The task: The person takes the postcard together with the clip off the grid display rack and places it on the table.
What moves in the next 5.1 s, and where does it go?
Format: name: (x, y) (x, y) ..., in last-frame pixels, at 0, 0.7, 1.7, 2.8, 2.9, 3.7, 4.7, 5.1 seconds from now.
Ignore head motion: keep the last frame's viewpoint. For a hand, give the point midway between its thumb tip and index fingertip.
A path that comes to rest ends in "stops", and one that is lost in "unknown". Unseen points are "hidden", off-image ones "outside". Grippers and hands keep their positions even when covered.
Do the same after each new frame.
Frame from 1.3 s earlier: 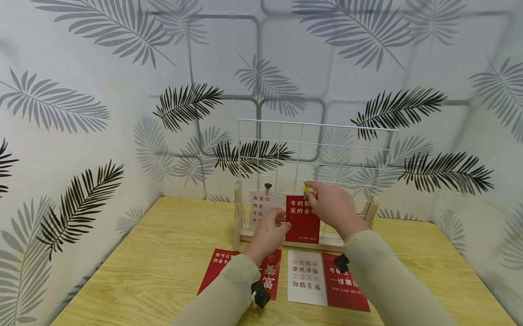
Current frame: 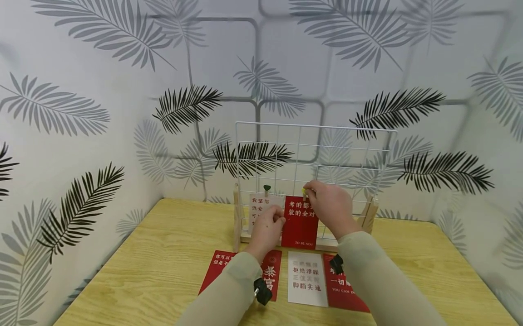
red postcard with white text: (300, 222) (297, 223) (282, 225) (242, 225) (239, 225) (213, 223) (200, 215) (201, 215)
wooden clip with yellow top: (305, 193) (306, 192) (312, 195) (334, 201) (336, 203) (358, 219) (399, 241) (406, 250)
left hand: (285, 212) (282, 212) (267, 214) (231, 216) (228, 216) (204, 213) (192, 205) (194, 207)
right hand: (303, 188) (306, 188) (310, 190) (330, 197) (332, 198) (353, 212) (390, 231) (397, 239)

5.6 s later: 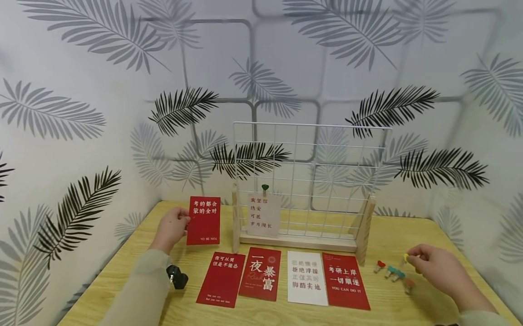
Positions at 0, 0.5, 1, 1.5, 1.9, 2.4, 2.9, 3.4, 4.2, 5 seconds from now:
red postcard with white text: (203, 221) (209, 224) (214, 223) (218, 226) (221, 230) stops
wooden clip with yellow top: (404, 260) (406, 272) (407, 282) (406, 281) stops
left hand: (197, 211) (202, 216) (206, 217) (208, 218) (209, 217) (213, 213) (218, 213) (226, 210) (240, 211) (251, 210)
right hand: (395, 248) (397, 261) (399, 272) (396, 269) (394, 266) (389, 253) (367, 243) (346, 237) (317, 227) (293, 214)

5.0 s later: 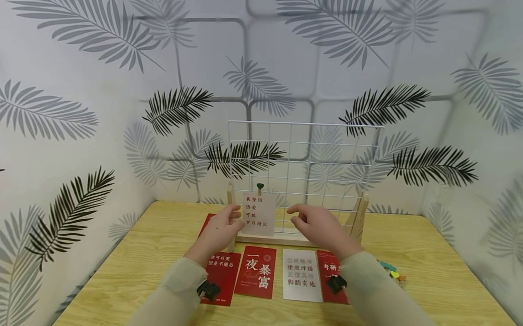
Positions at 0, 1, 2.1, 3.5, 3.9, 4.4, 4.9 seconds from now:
white postcard with red text: (259, 213) (259, 213) (261, 219) (257, 221) (256, 222) (251, 222) (247, 225)
wooden clip with dark green top: (260, 188) (260, 188) (259, 188) (263, 190) (262, 189) (264, 191) (272, 193)
left hand: (246, 209) (251, 208) (249, 206) (246, 209) (245, 209) (241, 208) (236, 212)
right hand: (288, 212) (263, 187) (261, 184) (264, 186) (264, 185) (266, 186) (272, 189)

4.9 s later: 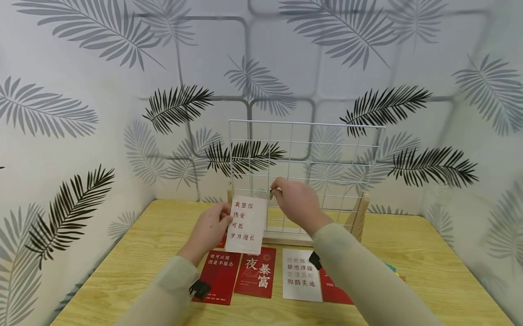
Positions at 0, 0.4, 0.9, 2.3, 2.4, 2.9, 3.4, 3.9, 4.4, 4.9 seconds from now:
white postcard with red text: (247, 225) (239, 228) (230, 231) (202, 241) (200, 242) (191, 245) (179, 251) (176, 259) (177, 262) (178, 264)
wooden clip with dark green top: (272, 193) (279, 197) (289, 202) (338, 225) (342, 228) (364, 237) (394, 254) (416, 278) (417, 283) (412, 284)
left hand: (236, 211) (229, 213) (222, 216) (195, 225) (194, 226) (186, 230) (175, 236) (173, 241) (174, 244) (176, 244)
right hand: (273, 189) (279, 193) (288, 198) (337, 217) (340, 219) (360, 228) (386, 243) (405, 264) (405, 269) (400, 269)

